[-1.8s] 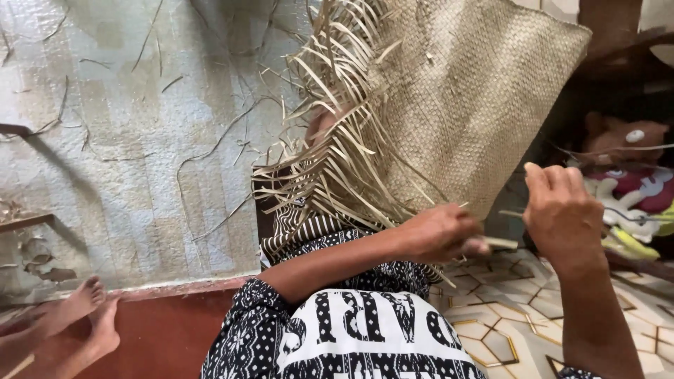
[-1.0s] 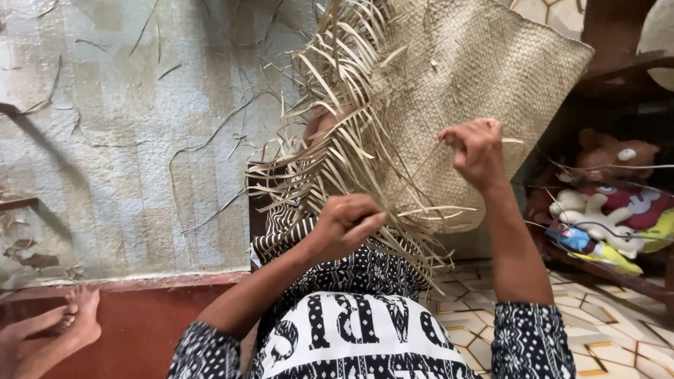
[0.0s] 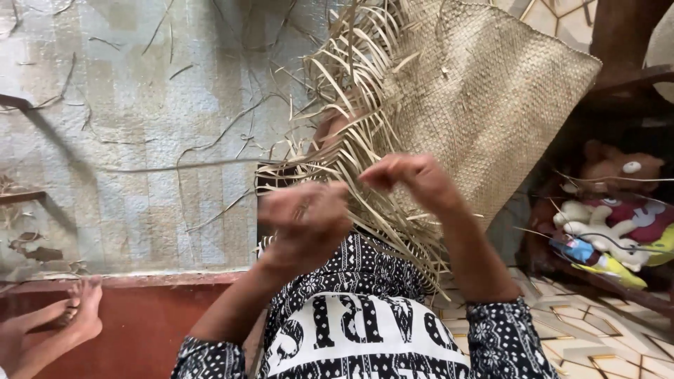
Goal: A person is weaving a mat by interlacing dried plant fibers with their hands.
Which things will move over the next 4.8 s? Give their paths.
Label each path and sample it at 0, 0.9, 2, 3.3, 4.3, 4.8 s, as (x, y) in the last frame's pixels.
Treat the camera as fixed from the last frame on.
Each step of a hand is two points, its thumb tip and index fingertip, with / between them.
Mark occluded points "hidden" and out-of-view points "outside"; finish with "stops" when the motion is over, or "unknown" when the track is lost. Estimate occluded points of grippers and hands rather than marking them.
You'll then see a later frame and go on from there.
long dried fiber strip: (269, 162) (344, 119) (342, 91) (351, 76) (339, 69) (346, 81)
left hand: (329, 202)/(324, 205) (309, 145)/(312, 139) (347, 130)/(346, 127) (345, 129)/(347, 131) (347, 128)/(349, 134) (342, 127)/(347, 128)
right hand: (394, 160)/(377, 175) (376, 125)/(372, 107) (368, 119)/(368, 117) (363, 110)/(359, 110) (352, 149)/(355, 145) (350, 151)/(352, 147)

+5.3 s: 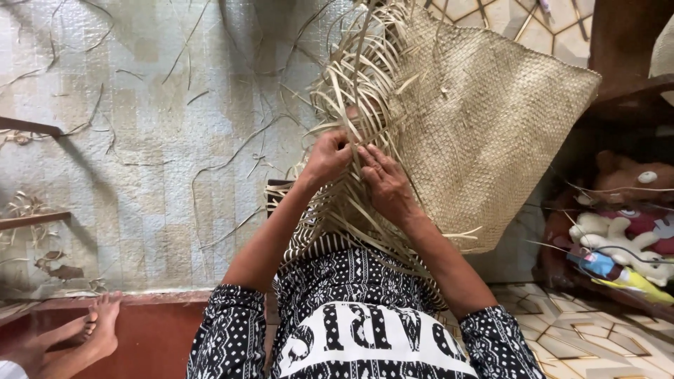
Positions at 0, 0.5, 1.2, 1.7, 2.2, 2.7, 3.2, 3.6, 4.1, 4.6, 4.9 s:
partly woven straw mat: (455, 139) (460, 139) (465, 130) (463, 128) (458, 128) (463, 126) (459, 132) stops
left hand: (355, 149)/(359, 150) (354, 149)/(359, 147) (358, 138)/(359, 137) (353, 141)/(356, 141) (355, 140)/(355, 141) (357, 143)/(358, 140) (355, 146)/(358, 144) (358, 141)/(359, 143) (364, 139)/(362, 142) (362, 138)/(365, 140) (364, 144)/(359, 148)
right hand: (362, 172)/(362, 171) (365, 169)/(363, 167) (363, 166)/(368, 164) (370, 152)/(373, 148) (362, 160)/(370, 154) (360, 120)/(359, 124) (354, 131)/(357, 130) (366, 139)/(379, 147) (371, 149)/(373, 162) (374, 148)/(374, 147) (360, 112)/(365, 113)

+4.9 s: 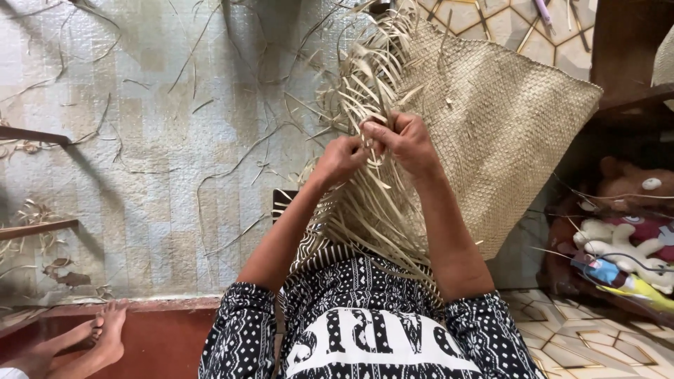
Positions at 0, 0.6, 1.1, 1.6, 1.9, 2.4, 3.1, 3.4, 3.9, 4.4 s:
left hand: (368, 158)/(363, 162) (367, 154)/(366, 159) (374, 154)/(372, 157) (375, 153)/(376, 154) (370, 154)/(367, 159) (368, 155)/(371, 154) (369, 145)/(366, 149) (380, 148)/(376, 151) (378, 154)/(382, 156) (380, 145)/(378, 142)
right hand: (365, 130)/(369, 130) (369, 153)/(374, 156) (375, 165)/(381, 176) (381, 159)/(382, 158) (363, 132)/(369, 126) (370, 148)/(372, 137) (381, 161)/(389, 174) (377, 153)/(381, 155) (369, 140)/(380, 133) (384, 148)/(391, 149)

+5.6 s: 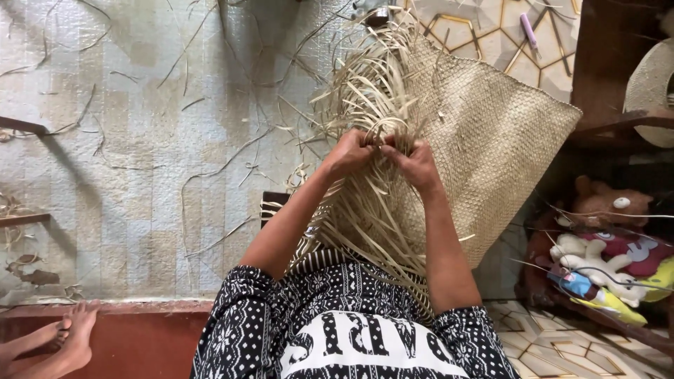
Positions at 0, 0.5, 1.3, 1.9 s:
left hand: (380, 154)/(381, 161) (388, 151)/(379, 159) (386, 156)/(385, 160) (387, 142)/(382, 148)
right hand: (375, 149)/(380, 145) (382, 158)/(389, 159) (385, 135)/(388, 138) (390, 152)/(393, 144)

